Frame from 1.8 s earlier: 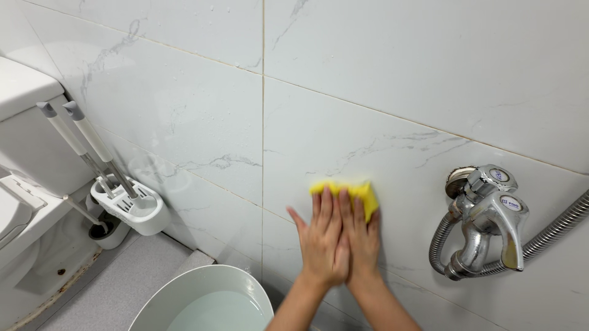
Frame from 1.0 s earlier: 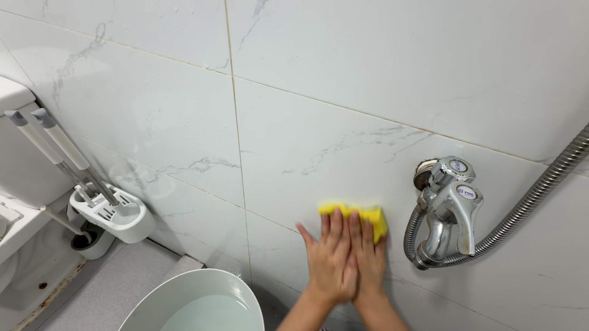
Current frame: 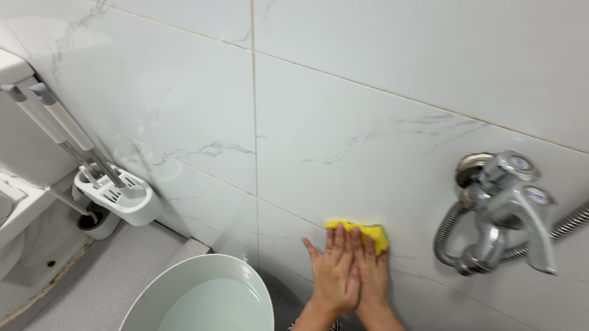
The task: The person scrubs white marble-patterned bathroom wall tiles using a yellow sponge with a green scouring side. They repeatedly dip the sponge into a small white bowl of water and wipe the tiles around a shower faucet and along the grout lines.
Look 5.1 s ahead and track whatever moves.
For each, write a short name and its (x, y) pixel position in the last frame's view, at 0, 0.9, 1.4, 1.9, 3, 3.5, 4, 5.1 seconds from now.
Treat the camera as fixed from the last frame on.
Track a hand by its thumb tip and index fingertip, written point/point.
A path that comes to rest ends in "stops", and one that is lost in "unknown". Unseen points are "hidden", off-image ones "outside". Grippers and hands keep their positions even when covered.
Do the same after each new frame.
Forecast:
yellow and green sponge: (359, 234) (277, 85) (411, 141) (394, 241) outside (527, 322) outside outside
left hand: (356, 269)/(347, 231) (279, 142)/(260, 89) (378, 192)/(392, 134) (402, 284)/(409, 246) outside outside/(532, 322) outside outside
right hand: (344, 257)/(345, 234) (249, 125)/(248, 83) (344, 162)/(367, 131) (375, 260)/(392, 244) (544, 294)/outside (466, 300)/(511, 312) outside outside

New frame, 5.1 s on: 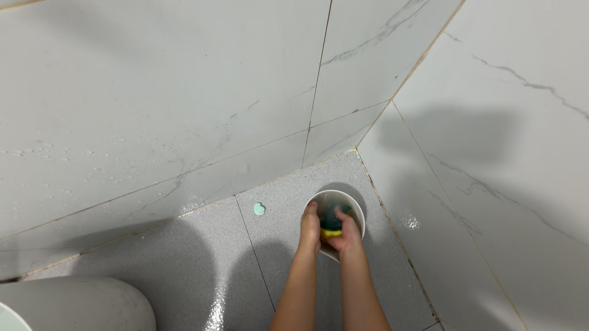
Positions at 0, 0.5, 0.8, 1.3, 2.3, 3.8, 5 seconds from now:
left hand: (313, 203)/(318, 200) (314, 204)/(325, 210) (317, 201)/(324, 214) (315, 203)/(326, 213) (312, 215)/(318, 213) (308, 197)/(327, 198) (309, 201)/(327, 202)
right hand: (339, 208)/(328, 209) (338, 205)/(327, 203) (363, 198)/(338, 218) (351, 198)/(335, 217) (338, 212)/(331, 208) (357, 194)/(337, 214) (347, 195)/(334, 215)

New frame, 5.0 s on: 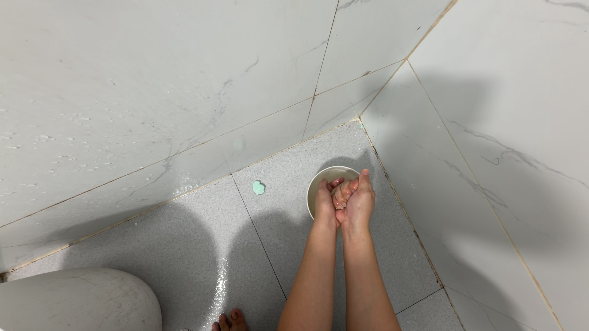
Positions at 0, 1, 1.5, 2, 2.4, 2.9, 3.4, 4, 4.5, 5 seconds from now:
yellow and green sponge: (342, 198) (354, 122) outside outside outside outside (394, 85) (463, 28) outside (498, 13)
left hand: (324, 180)/(342, 180) (288, 135)/(309, 127) outside unknown
right hand: (369, 172)/(357, 192) (382, 126)/(376, 99) unknown

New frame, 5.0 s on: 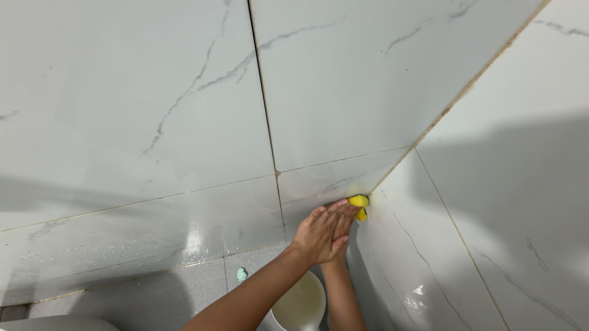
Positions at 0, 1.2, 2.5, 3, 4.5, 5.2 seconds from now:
yellow and green sponge: (358, 205) (266, 233) (194, 203) (217, 209) (186, 249) (181, 262)
left hand: (348, 238)/(352, 206) (259, 261)/(244, 235) (197, 250)/(160, 216) (200, 260)/(172, 225) (162, 259)/(168, 261) (159, 268)/(160, 271)
right hand: (316, 217)/(348, 202) (248, 253)/(256, 228) (204, 234)/(191, 210) (208, 230)/(203, 215) (185, 252)/(184, 255) (180, 266)/(180, 269)

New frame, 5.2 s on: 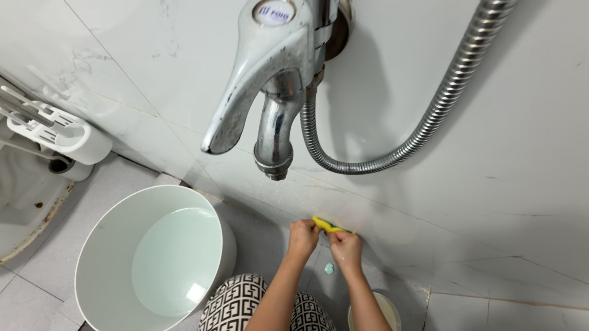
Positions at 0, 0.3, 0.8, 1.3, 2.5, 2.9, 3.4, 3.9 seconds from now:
yellow and green sponge: (333, 228) (355, 214) (331, 222) (337, 223) (383, 182) (368, 171) (318, 200) (316, 217)
left hand: (320, 223)/(318, 225) (336, 209)/(333, 213) (320, 218)/(317, 220) (324, 220)/(319, 224) (356, 179)/(353, 184) (333, 165)/(327, 169) (301, 196)/(299, 200) (303, 209)/(302, 212)
right hand: (331, 230)/(329, 231) (352, 217)/(347, 218) (332, 226)/(330, 227) (335, 226)/(333, 227) (385, 189)/(378, 187) (367, 174)/(356, 172) (316, 205)/(312, 205) (314, 219)/(312, 219)

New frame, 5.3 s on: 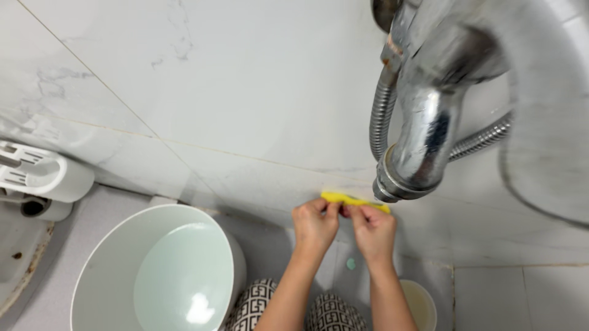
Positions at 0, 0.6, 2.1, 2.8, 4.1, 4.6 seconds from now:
yellow and green sponge: (355, 202) (359, 182) (372, 207) (470, 177) (368, 173) (320, 173)
left hand: (333, 198)/(331, 205) (337, 184)/(335, 191) (357, 205)/(354, 212) (436, 179)/(429, 187) (345, 175)/(345, 177) (301, 169)/(302, 174)
right hand: (353, 205)/(347, 206) (360, 188)/(355, 187) (371, 210)/(365, 211) (467, 189)/(454, 188) (363, 178)/(356, 180) (320, 175)/(314, 177)

